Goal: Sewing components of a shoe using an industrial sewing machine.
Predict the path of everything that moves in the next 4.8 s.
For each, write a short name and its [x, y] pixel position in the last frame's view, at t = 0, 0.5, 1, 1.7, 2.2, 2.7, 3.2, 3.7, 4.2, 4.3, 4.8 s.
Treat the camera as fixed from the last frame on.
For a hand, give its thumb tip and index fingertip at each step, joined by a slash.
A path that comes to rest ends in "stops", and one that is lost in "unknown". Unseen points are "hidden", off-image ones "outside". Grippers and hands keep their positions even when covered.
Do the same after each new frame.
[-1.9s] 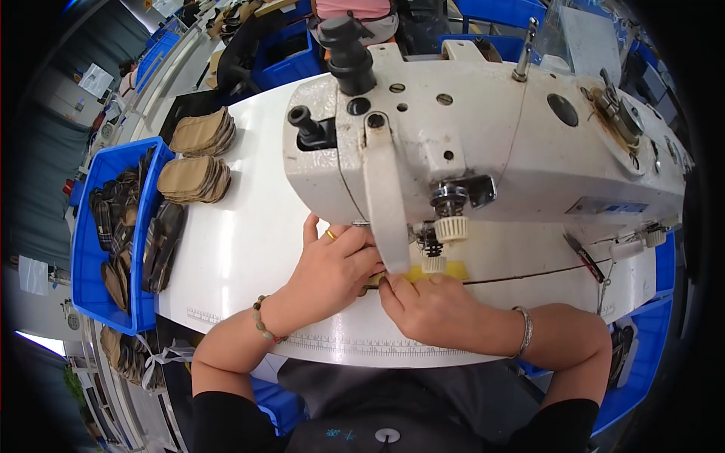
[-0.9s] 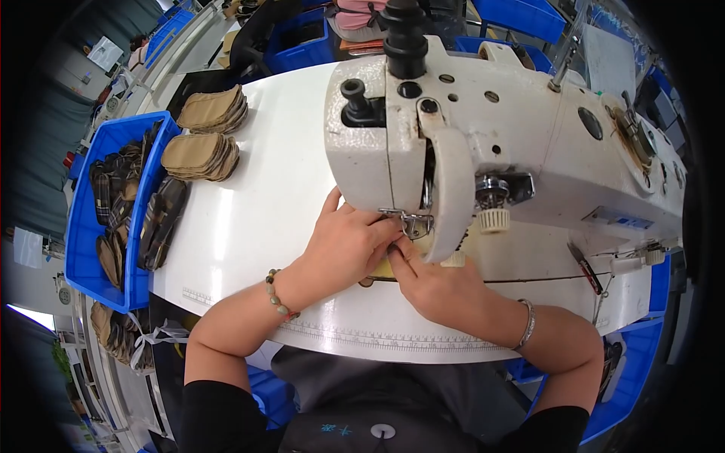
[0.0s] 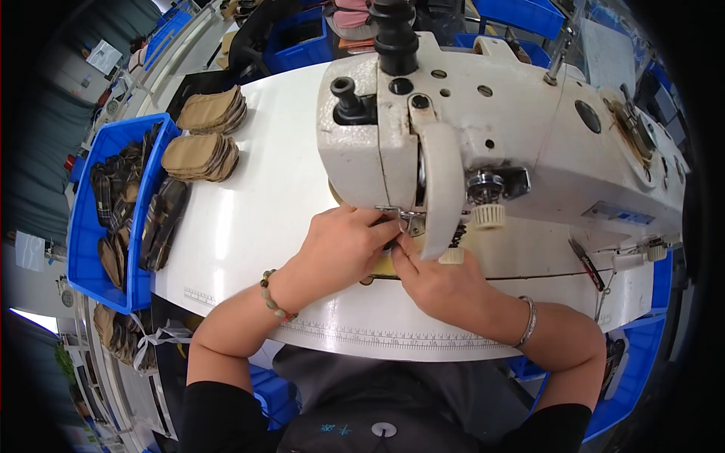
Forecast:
plaid fabric piece with tan lining: [379, 232] [348, 208] [340, 190] [337, 190] [337, 185] [343, 181] [340, 184] [329, 199] [327, 196] [326, 196] [314, 194]
left hand: [378, 249]/[394, 231] [380, 250]/[392, 226] [364, 234]/[381, 218] [372, 236]/[384, 225] [374, 242]/[385, 226] [381, 238]/[392, 229] [380, 239]/[393, 222] [380, 241]/[391, 222] [378, 242]/[391, 226] [380, 243]/[393, 226] [379, 245]/[387, 229]
right hand: [414, 272]/[402, 250] [419, 259]/[411, 246] [417, 242]/[437, 250] [431, 243]/[414, 226] [415, 238]/[420, 234] [424, 243]/[407, 224] [421, 248]/[412, 234] [417, 242]/[418, 235] [439, 255]/[447, 256] [439, 255]/[446, 257] [436, 250]/[441, 253]

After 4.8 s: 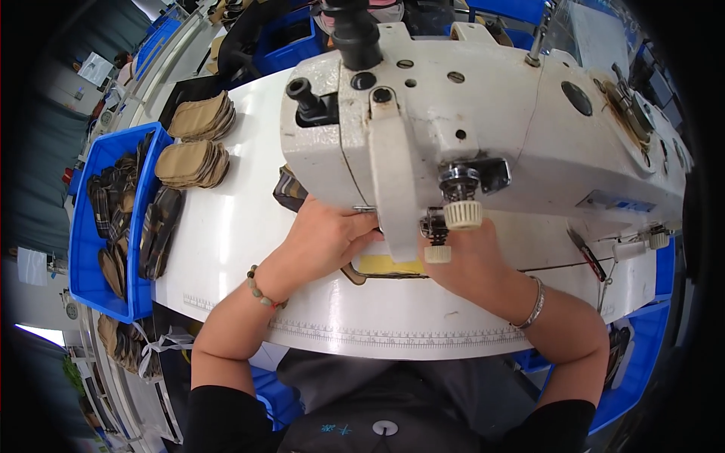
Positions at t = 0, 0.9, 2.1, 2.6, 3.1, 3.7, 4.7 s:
plaid fabric piece with tan lining: [304, 196] [314, 199] [578, 357] [620, 368] hidden hidden hidden
tan oval fabric piece: [186, 159] [186, 159] [186, 159] [186, 159] [186, 159] [181, 161] [319, 251]
left hand: [372, 243]/[379, 227] [379, 229]/[384, 213] unknown
right hand: [430, 246]/[436, 249] [416, 250]/[405, 238] [593, 394]/[609, 370] [620, 357]/[640, 344] [406, 291]/[387, 283] [385, 303]/[368, 300] [388, 273]/[378, 250]

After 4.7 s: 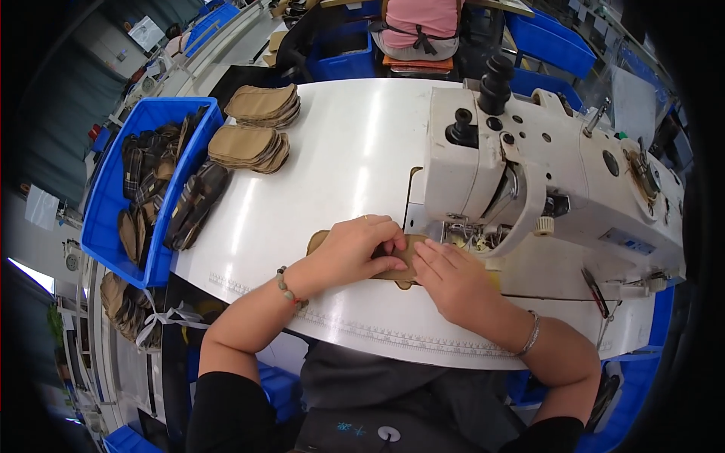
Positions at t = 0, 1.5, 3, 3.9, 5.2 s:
dark plaid fabric piece: [197, 205] [317, 265] [381, 338] [380, 343] [376, 343]
left hand: [400, 264]/[395, 247] [285, 291]/[290, 277] [392, 347]/[394, 332] [374, 332]/[381, 330] [367, 324]/[366, 317]
right hand: [425, 285]/[420, 262] [403, 330]/[398, 309] [400, 326]/[405, 335] [401, 353]/[404, 348] [388, 359]/[397, 356]

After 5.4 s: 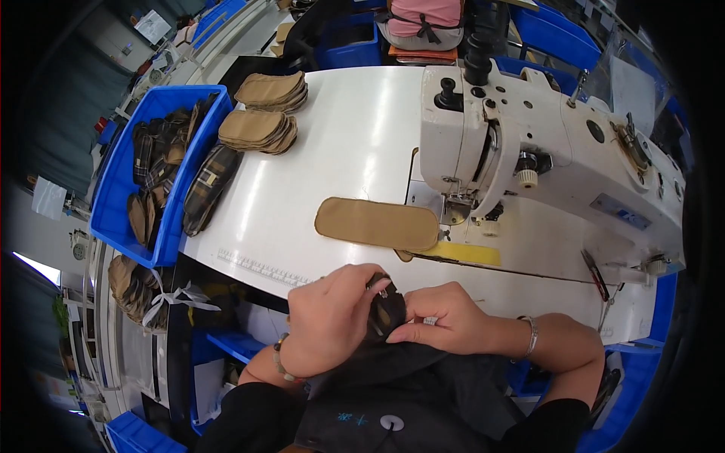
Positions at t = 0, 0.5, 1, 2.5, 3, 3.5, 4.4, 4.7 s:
tan oval fabric piece: [377, 224] [358, 202] [359, 196] [352, 212] [351, 210] [350, 212] [351, 208] [359, 184]
dark plaid fabric piece: [383, 308] [369, 233] [372, 233] [369, 237] [369, 237] [369, 238] [371, 235] [381, 210]
left hand: [376, 278]/[375, 269] [430, 218]/[424, 214] [432, 216]/[429, 211] [424, 218]/[426, 211] [422, 218]/[420, 213] [422, 218]/[417, 215] [425, 215]/[425, 207] [432, 187]/[444, 174]
right hand: [394, 337]/[405, 326] [416, 283]/[429, 251] [435, 274]/[432, 257] [447, 273]/[438, 250] [446, 273]/[438, 251] [443, 268]/[436, 248] [446, 269]/[435, 240] [458, 252]/[444, 229]

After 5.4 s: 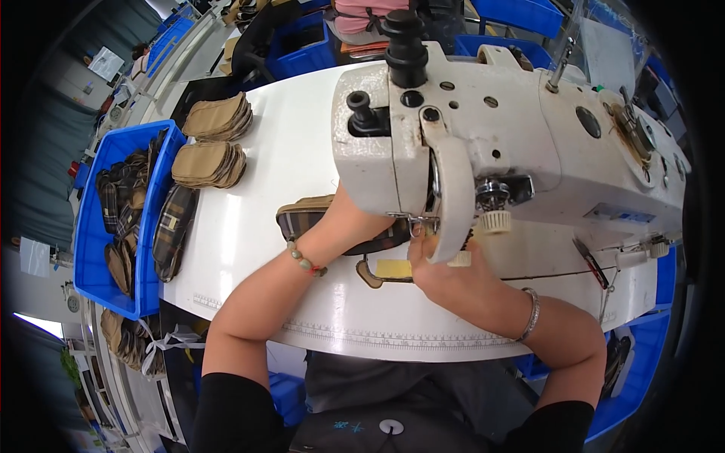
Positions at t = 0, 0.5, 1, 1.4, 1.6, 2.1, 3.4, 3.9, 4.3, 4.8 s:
tan oval fabric piece: [317, 204] [317, 206] [320, 201] [317, 202] [316, 202] [315, 202] [310, 203] [304, 221] [310, 252] [319, 292]
dark plaid fabric piece: [346, 229] [344, 229] [341, 224] [343, 225] [344, 226] [345, 224] [342, 224] [348, 236] [356, 264] [361, 277]
left hand: [410, 193]/[420, 171] [385, 247]/[400, 226] [393, 242]/[397, 226] [399, 238]/[399, 220] [400, 239]/[401, 222] [405, 234]/[406, 222] [399, 234]/[404, 216] [405, 224]/[403, 201] stops
right hand: [431, 258]/[423, 240] [431, 261]/[422, 236] [429, 273]/[415, 244] [429, 273]/[412, 243] [428, 272]/[412, 243] [430, 264]/[417, 242] [433, 263]/[417, 237] [433, 253]/[420, 232] [424, 252]/[419, 238] [424, 269]/[420, 252]

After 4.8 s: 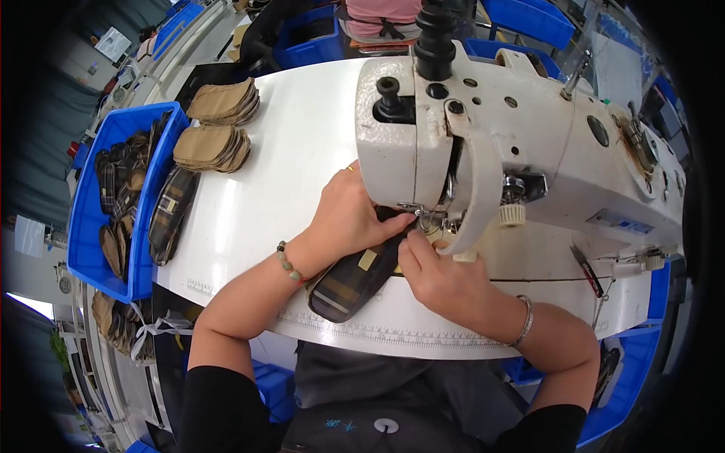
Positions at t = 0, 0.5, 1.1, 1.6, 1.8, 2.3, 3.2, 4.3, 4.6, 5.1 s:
tan oval fabric piece: [317, 283] [335, 287] [342, 276] [345, 313] [345, 309] hidden hidden [362, 260] [352, 255] [379, 269]
dark plaid fabric piece: [360, 270] [371, 273] [364, 279] [377, 288] [377, 286] [383, 278] [380, 257] [358, 233] [352, 226] [374, 241]
left hand: [406, 220]/[406, 197] [406, 218]/[406, 196] [396, 216]/[394, 193] [383, 253]/[408, 235] [382, 248]/[405, 233] [375, 310]/[402, 270] [393, 285]/[407, 266] [371, 239]/[371, 222] [339, 223]/[353, 203] [380, 248]/[393, 232]
right hand: [423, 265]/[420, 248] [426, 271]/[421, 255] [405, 300]/[400, 281] [411, 304]/[414, 281] [412, 303]/[415, 280] [410, 299]/[415, 282] [409, 321]/[411, 302] [375, 236]/[390, 233] [374, 244]/[387, 241] [388, 246]/[402, 242]

